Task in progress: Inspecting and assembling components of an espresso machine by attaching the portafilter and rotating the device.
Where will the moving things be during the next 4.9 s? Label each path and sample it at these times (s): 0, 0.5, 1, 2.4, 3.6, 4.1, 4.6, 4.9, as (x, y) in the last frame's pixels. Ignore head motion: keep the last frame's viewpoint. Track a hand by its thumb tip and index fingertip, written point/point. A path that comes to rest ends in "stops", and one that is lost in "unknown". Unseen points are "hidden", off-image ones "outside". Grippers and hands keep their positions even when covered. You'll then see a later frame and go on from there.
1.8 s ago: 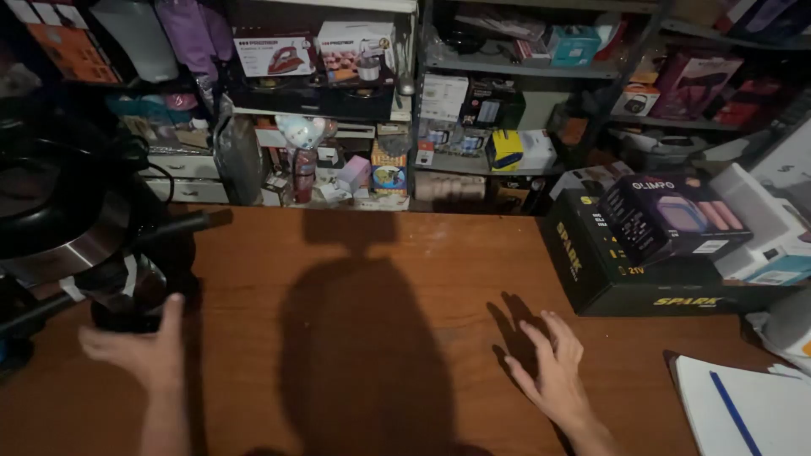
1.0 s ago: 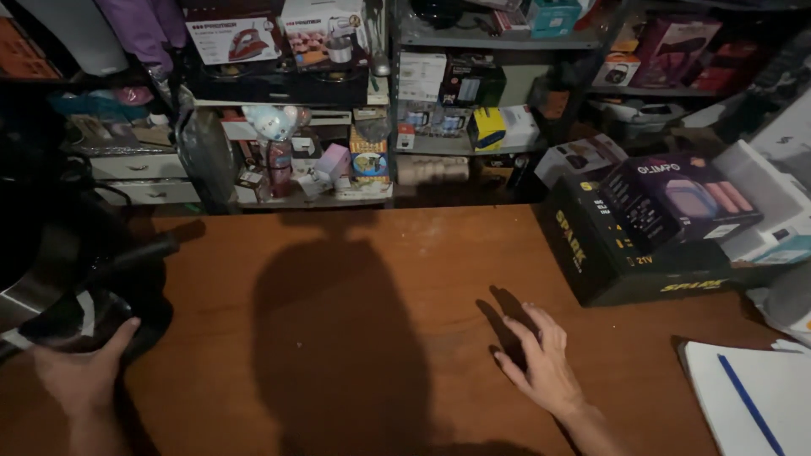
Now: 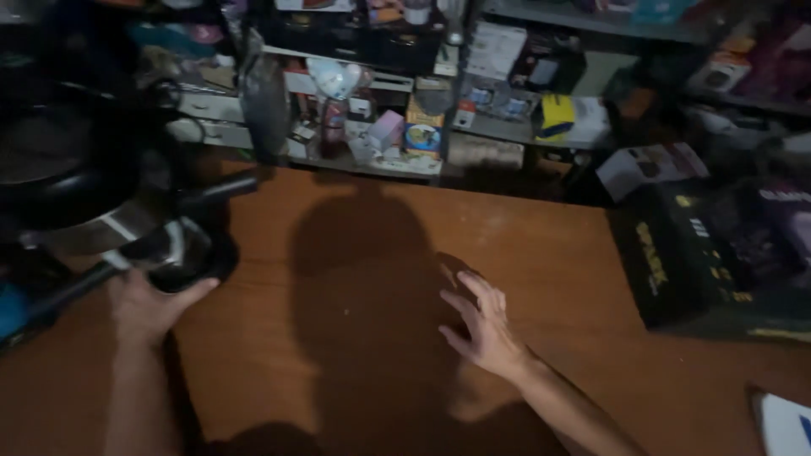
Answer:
black espresso machine: (82, 184) (148, 187) (174, 204) (439, 283) (540, 302) (535, 307) (536, 307) (546, 309)
glass carafe with black lid and handle: (165, 253) (219, 264) (242, 278) (433, 384) (500, 413) stops
portafilter with black handle: (209, 195) (209, 195) (209, 195) (209, 195) (209, 195) (635, 391) stops
left hand: (212, 281)/(138, 253) (269, 312)/(198, 275) (284, 326)/(230, 307) (441, 447)/(415, 363) (447, 420)/(442, 387) (442, 337)/(430, 342) (455, 351)/(444, 324) (512, 451)/(512, 279)
right hand: (442, 327)/(444, 294) (300, 295)/(308, 241) (249, 236)/(251, 226) (490, 351)/(486, 365) (592, 439)/(601, 431) (593, 390)/(616, 354) (586, 387)/(612, 354) (586, 385)/(614, 351)

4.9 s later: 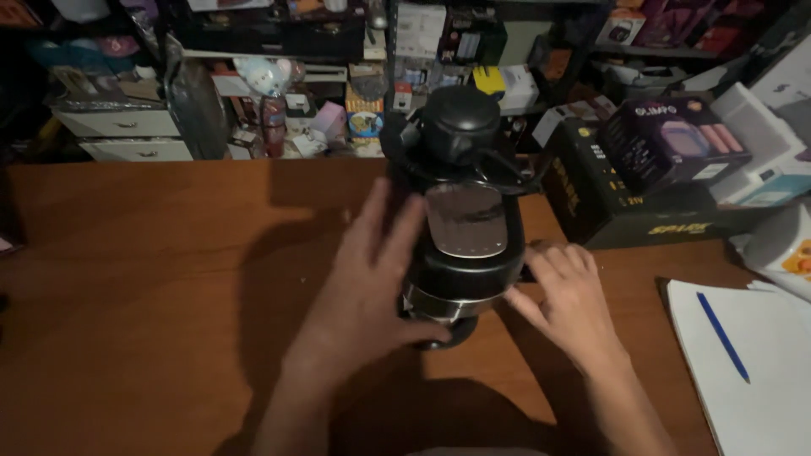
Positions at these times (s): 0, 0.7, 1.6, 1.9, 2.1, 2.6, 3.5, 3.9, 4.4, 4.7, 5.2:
left hand: (444, 343)/(414, 194) (484, 321)/(468, 246) (488, 314)/(472, 254) (459, 325)/(470, 257) (464, 315)/(467, 254) (466, 308)/(462, 245) (469, 304)/(458, 248) (415, 315)/(397, 209) (380, 280)/(375, 274) (375, 267)/(367, 266) (368, 272)/(352, 275)
right hand: (506, 289)/(525, 257) (495, 286)/(512, 270) (496, 288)/(504, 276) (498, 285)/(513, 274) (501, 284)/(511, 272) (506, 290)/(534, 267) (538, 284)/(529, 265) (514, 290)/(531, 263) stops

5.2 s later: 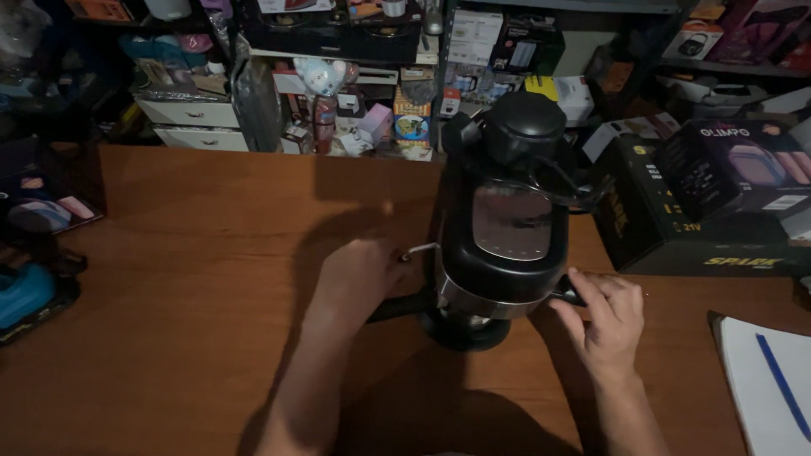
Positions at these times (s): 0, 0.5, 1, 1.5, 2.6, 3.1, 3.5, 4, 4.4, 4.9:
glass carafe with black lid and handle: (466, 320) (470, 321) (467, 320) (464, 324) (560, 340) (583, 287) (582, 287) (580, 283) (599, 262) (599, 262)
portafilter with black handle: (568, 291) (564, 289) (562, 287) (567, 286) (567, 286) (567, 286) (567, 286) (567, 286) (567, 286) (554, 278)
left hand: (403, 267)/(388, 268) (427, 317)/(408, 321) (420, 311)/(403, 325) (432, 328)/(425, 299) (504, 378)/(521, 340) (566, 364)/(559, 305) (561, 399)/(569, 375) (407, 245)/(396, 225) (440, 259)/(430, 247) (439, 287)/(440, 231)
right hand: (552, 301)/(574, 273) (551, 298)/(569, 271) (548, 296)/(568, 269) (553, 306)/(570, 316) (562, 379)/(557, 307) (594, 319)/(607, 288) (588, 328)/(619, 279) (603, 329)/(632, 294) (623, 301)/(635, 275) (508, 322)/(540, 278)

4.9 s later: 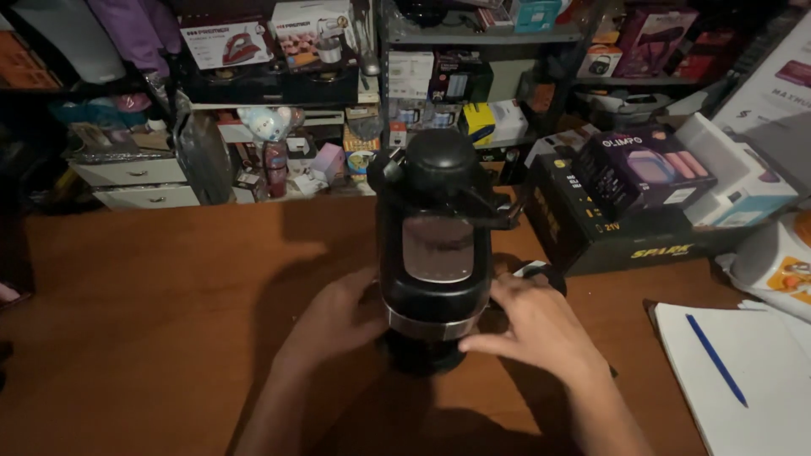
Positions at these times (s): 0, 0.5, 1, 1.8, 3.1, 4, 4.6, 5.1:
left hand: (394, 322)/(390, 267) (405, 332)/(400, 268) (413, 336)/(403, 275) (442, 336)/(413, 258) (453, 337)/(422, 266) (451, 338)/(416, 268) (468, 313)/(446, 270) (485, 320)/(471, 279)
right hand: (463, 347)/(489, 298) (458, 336)/(483, 285) (471, 335)/(490, 282) (469, 334)/(495, 289) (468, 336)/(493, 288) (486, 324)/(496, 278) (480, 306)/(504, 276) (481, 306)/(511, 283)

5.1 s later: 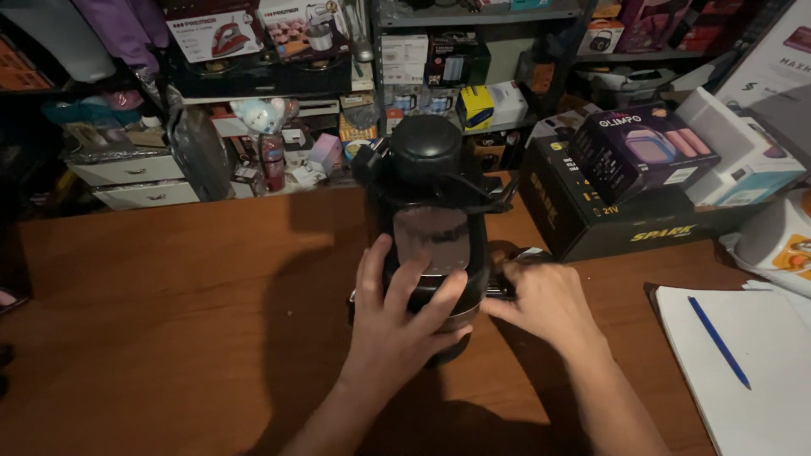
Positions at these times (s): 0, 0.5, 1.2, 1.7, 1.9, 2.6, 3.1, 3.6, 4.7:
portafilter with black handle: (501, 289) (497, 289) (427, 371) (401, 384) (384, 362) (390, 390) (390, 390) (389, 390) (425, 366)
metal filter basket: hidden hidden (401, 415) hidden hidden hidden hidden (422, 417) (458, 348)
left hand: (475, 321)/(459, 278) (472, 308)/(456, 278) (458, 328)/(420, 283) (347, 325)/(329, 306) (334, 329)/(321, 313) (266, 302)/(252, 283) (317, 300)/(309, 284) (404, 442)/(394, 367) (432, 381)/(415, 354)
right hand: (476, 300)/(507, 275) (474, 303)/(512, 284) (436, 355)/(445, 343) (395, 416)/(402, 374) (392, 448)/(390, 414) outside outside (416, 442)/(411, 398) (456, 374)/(466, 320)

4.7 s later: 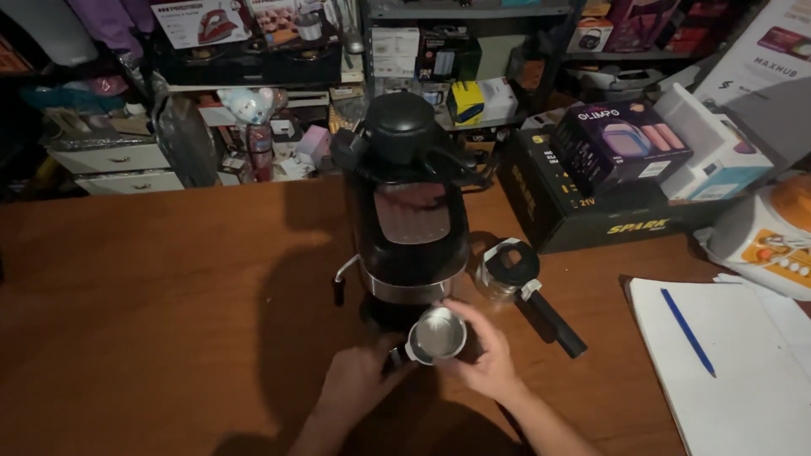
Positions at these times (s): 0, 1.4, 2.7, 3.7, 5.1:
glass carafe with black lid and handle: (508, 270) (504, 272) (531, 261) (522, 262) (522, 262)
portafilter with black handle: (408, 352) (438, 349) (486, 301) hidden hidden
metal filter basket: (440, 333) (459, 326) (467, 277) hidden hidden
left hand: (414, 366)/(399, 339) (428, 376)/(428, 345) (510, 353)/(494, 312) (363, 294)/(354, 262) (406, 347)/(399, 318)
right hand: (437, 357)/(447, 305) (504, 301)/(519, 265) (525, 299)/(556, 284) (408, 320)/(415, 252) (407, 308)/(414, 252)

